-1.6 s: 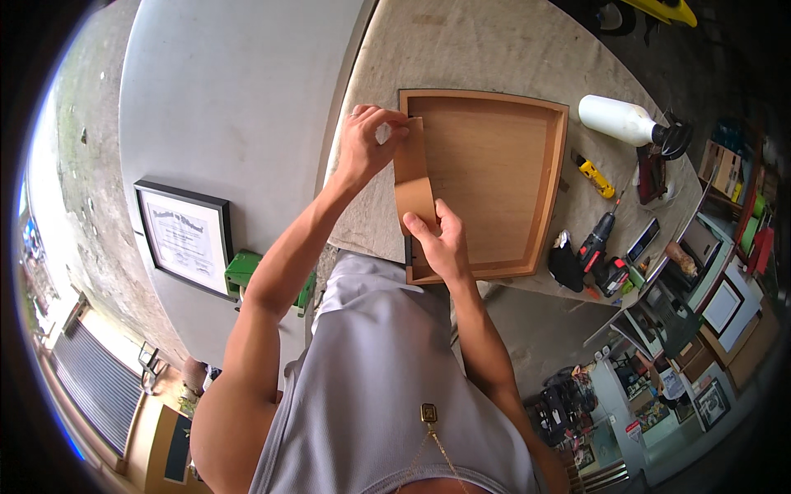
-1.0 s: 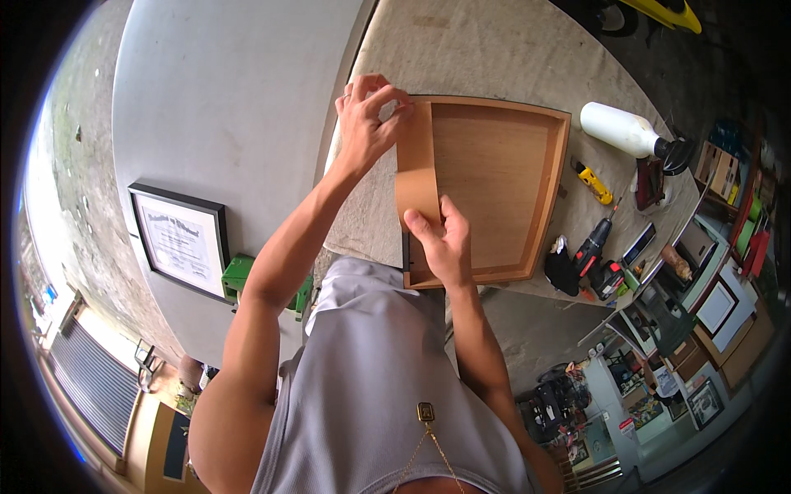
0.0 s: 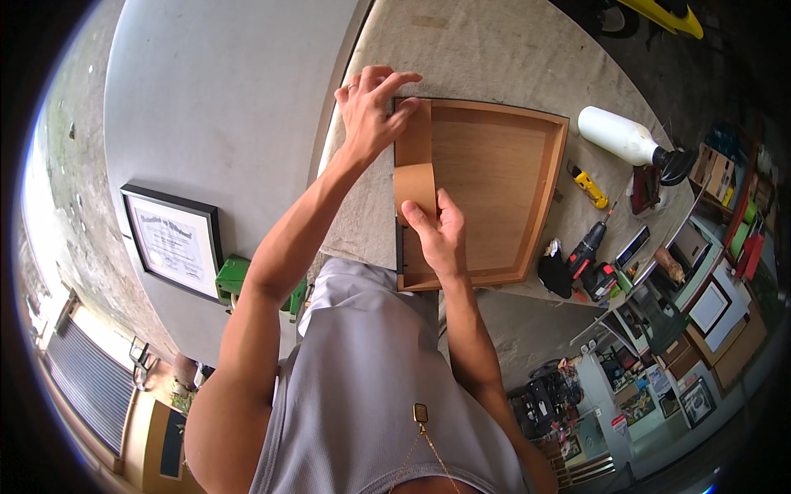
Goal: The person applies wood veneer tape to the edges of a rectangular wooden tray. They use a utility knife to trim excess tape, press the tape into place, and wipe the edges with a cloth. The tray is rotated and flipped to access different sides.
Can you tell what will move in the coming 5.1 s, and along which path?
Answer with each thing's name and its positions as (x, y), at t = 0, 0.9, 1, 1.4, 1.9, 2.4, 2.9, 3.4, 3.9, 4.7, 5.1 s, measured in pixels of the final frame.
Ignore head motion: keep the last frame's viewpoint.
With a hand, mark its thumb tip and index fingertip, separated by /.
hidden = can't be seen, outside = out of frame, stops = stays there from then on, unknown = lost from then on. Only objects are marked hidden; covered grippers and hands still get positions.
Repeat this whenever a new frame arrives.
roll of brown tape: (415, 191) (416, 247) (413, 252) (409, 305) (405, 318) (402, 309) (402, 310) (402, 308) (404, 299) (401, 292) (399, 289)
left hand: (415, 102)/(417, 91) (466, 73)/(434, 73) (467, 68)/(434, 66) (472, 62)/(439, 52) (474, 61)/(443, 46) (476, 63)/(443, 48) (476, 63)/(445, 44) (475, 62)/(444, 44) (477, 90)/(466, 55) (446, 270)/(434, 235) (390, 149)/(376, 135)
right hand: (408, 204)/(408, 198) (398, 260)/(408, 248) (404, 267)/(411, 258) (406, 311)/(413, 298) (406, 308)/(403, 301) (401, 299)/(401, 292) (402, 300)/(402, 295) (401, 300)/(401, 294) (403, 283)/(400, 281) (448, 153)/(445, 139) (402, 91)/(395, 81)

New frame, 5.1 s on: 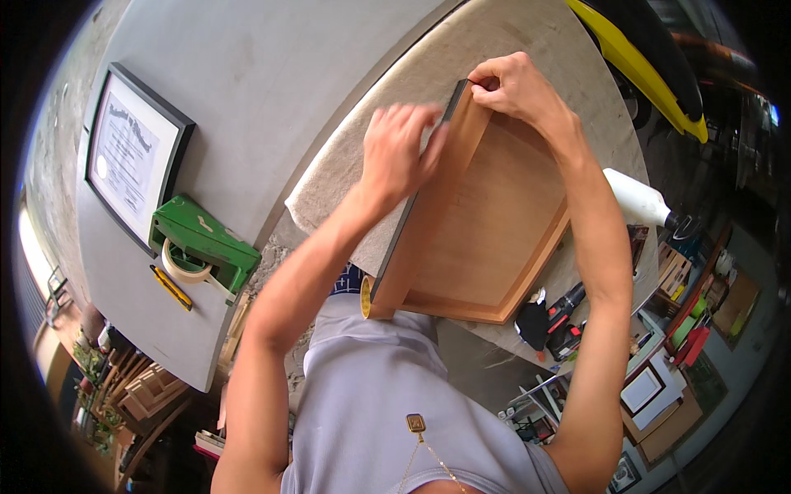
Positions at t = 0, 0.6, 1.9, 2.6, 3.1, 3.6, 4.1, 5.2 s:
large yellow utility knife: (584, 244) (584, 244) (584, 244) (586, 240) (531, 120) (511, 106) (519, 110) (424, 305)
left hand: (433, 133)/(424, 112) (495, 64)/(464, 44) (374, 295)/(357, 287) (417, 151)/(404, 129) (445, 124)/(433, 114) (447, 126)/(435, 116) (450, 126)/(436, 117) (386, 295)/(376, 282)
right hand: (465, 83)/(460, 73) (491, 93)/(471, 75) (477, 86)/(460, 64) (583, 248)/(593, 229) (525, 126)/(523, 108) (507, 107)/(504, 93) (519, 112)/(515, 100) (427, 309)/(417, 292)

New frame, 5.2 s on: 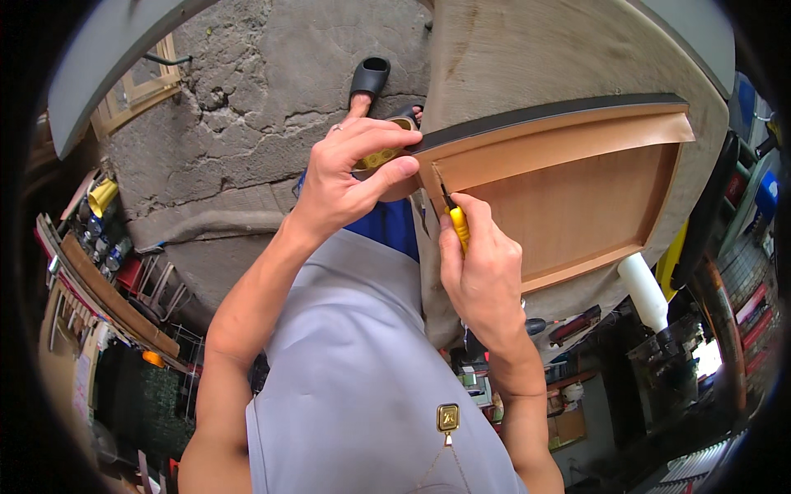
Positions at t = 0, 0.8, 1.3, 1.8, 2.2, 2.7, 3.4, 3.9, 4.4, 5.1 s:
rectangular wooden tray: (562, 195) (562, 195) (562, 195) (562, 195) (562, 195) (562, 195) (562, 195) (562, 195) (576, 175) (569, 208)
roll of brown tape: (391, 158) (389, 153) (387, 153) (385, 153) (387, 154) (379, 178) (508, 287) (601, 272) stops
large yellow utility knife: (457, 222) (459, 249) (450, 224) (454, 235) (459, 255) (528, 295) (569, 290) (561, 299) stops
left hand: (408, 166)/(412, 138) (412, 169)/(414, 142) (407, 171)/(417, 139) (408, 170)/(419, 140) (407, 169)/(418, 139) (388, 173)/(414, 139) (437, 293)/(532, 267) (631, 212)/(663, 200) (656, 81)/(651, 61) (456, 170)/(488, 160)
right hand: (445, 230)/(457, 199) (446, 249)/(456, 219) (436, 228)/(444, 196) (438, 237)/(448, 208) (443, 255)/(454, 226) (516, 292)/(539, 269) (559, 284)/(572, 284) (433, 247)/(396, 241) (486, 249)/(456, 242) (433, 268)/(433, 268)

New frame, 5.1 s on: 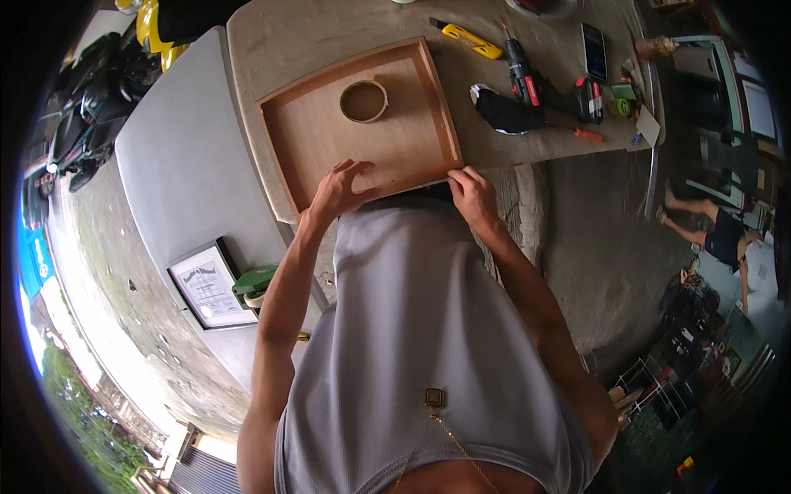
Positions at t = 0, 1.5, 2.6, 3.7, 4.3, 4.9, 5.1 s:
left hand: (374, 188)/(369, 168) (378, 174)/(379, 171) (401, 193)/(403, 178) (433, 169)/(431, 163) (437, 163)/(435, 158) (380, 190)/(380, 186) (339, 198)/(341, 195)
right hand: (452, 176)/(453, 175) (319, 225)/(320, 223) (415, 189)/(415, 176) (444, 171)/(439, 160) (454, 168)/(447, 157) (439, 177)/(428, 156) (380, 199)/(368, 183)

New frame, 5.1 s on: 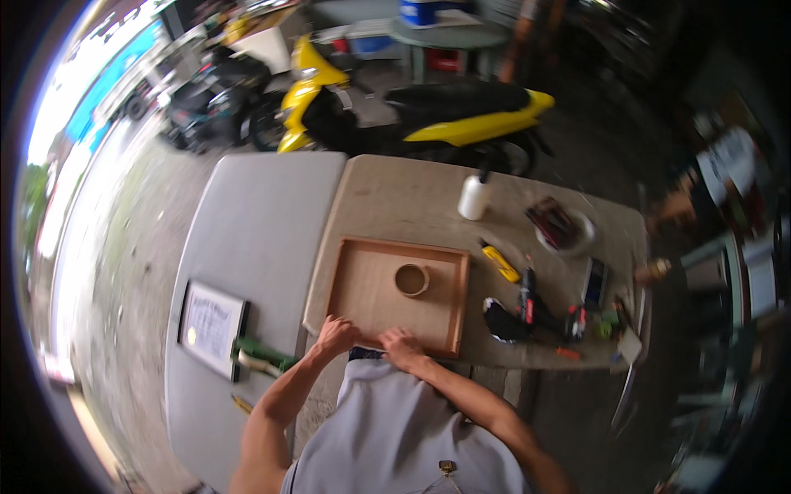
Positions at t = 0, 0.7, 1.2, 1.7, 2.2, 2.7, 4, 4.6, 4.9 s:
black and white cloth: (503, 321) (503, 321) (503, 321) (503, 321) (482, 340) (407, 365) (413, 347) (454, 341) (403, 323)
left hand: (356, 338)/(359, 337) (346, 332)/(349, 332) (337, 343)/(343, 342) (353, 353)/(360, 339) (396, 350)/(395, 345) (395, 340)/(396, 339) (337, 329)/(324, 311) (327, 327)/(323, 324) (329, 328)/(327, 322)
right hand: (385, 356)/(383, 340) (357, 345)/(353, 337) (358, 346)/(360, 346) (402, 332)/(409, 324) (483, 334)/(485, 323) (392, 351)/(400, 350) (394, 345)/(400, 337) (436, 347)/(439, 342) (384, 339)/(385, 332)

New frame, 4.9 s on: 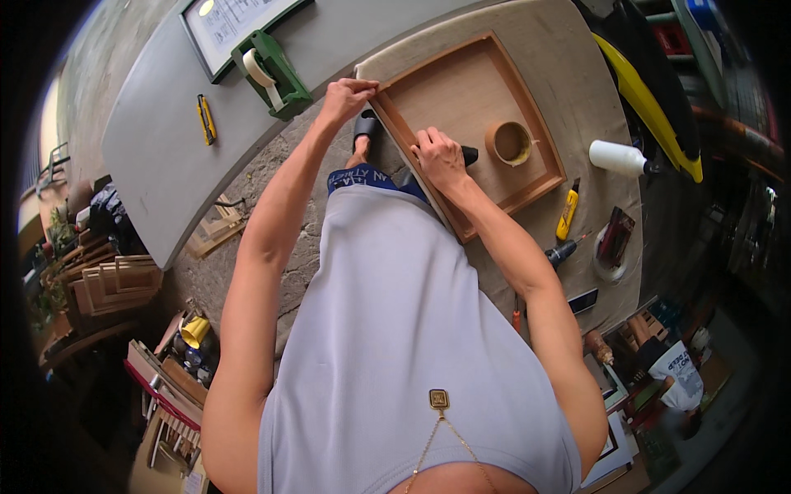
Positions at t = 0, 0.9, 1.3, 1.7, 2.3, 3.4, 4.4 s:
black and white cloth: (451, 157) (438, 145) (417, 110) (425, 106) (474, 250) (479, 241) (543, 258)
left hand: (371, 91)/(374, 83) (376, 99)/(381, 91) (375, 99)/(380, 90) (382, 92)/(382, 84) (432, 136)/(426, 120) (465, 217)/(456, 202) (490, 48)/(483, 41)
right hand: (418, 152)/(426, 148) (416, 145)/(419, 144) (388, 105)/(398, 98) (415, 87)/(429, 88) (474, 226)/(481, 219) (478, 216)/(486, 219) (553, 185)/(559, 184)

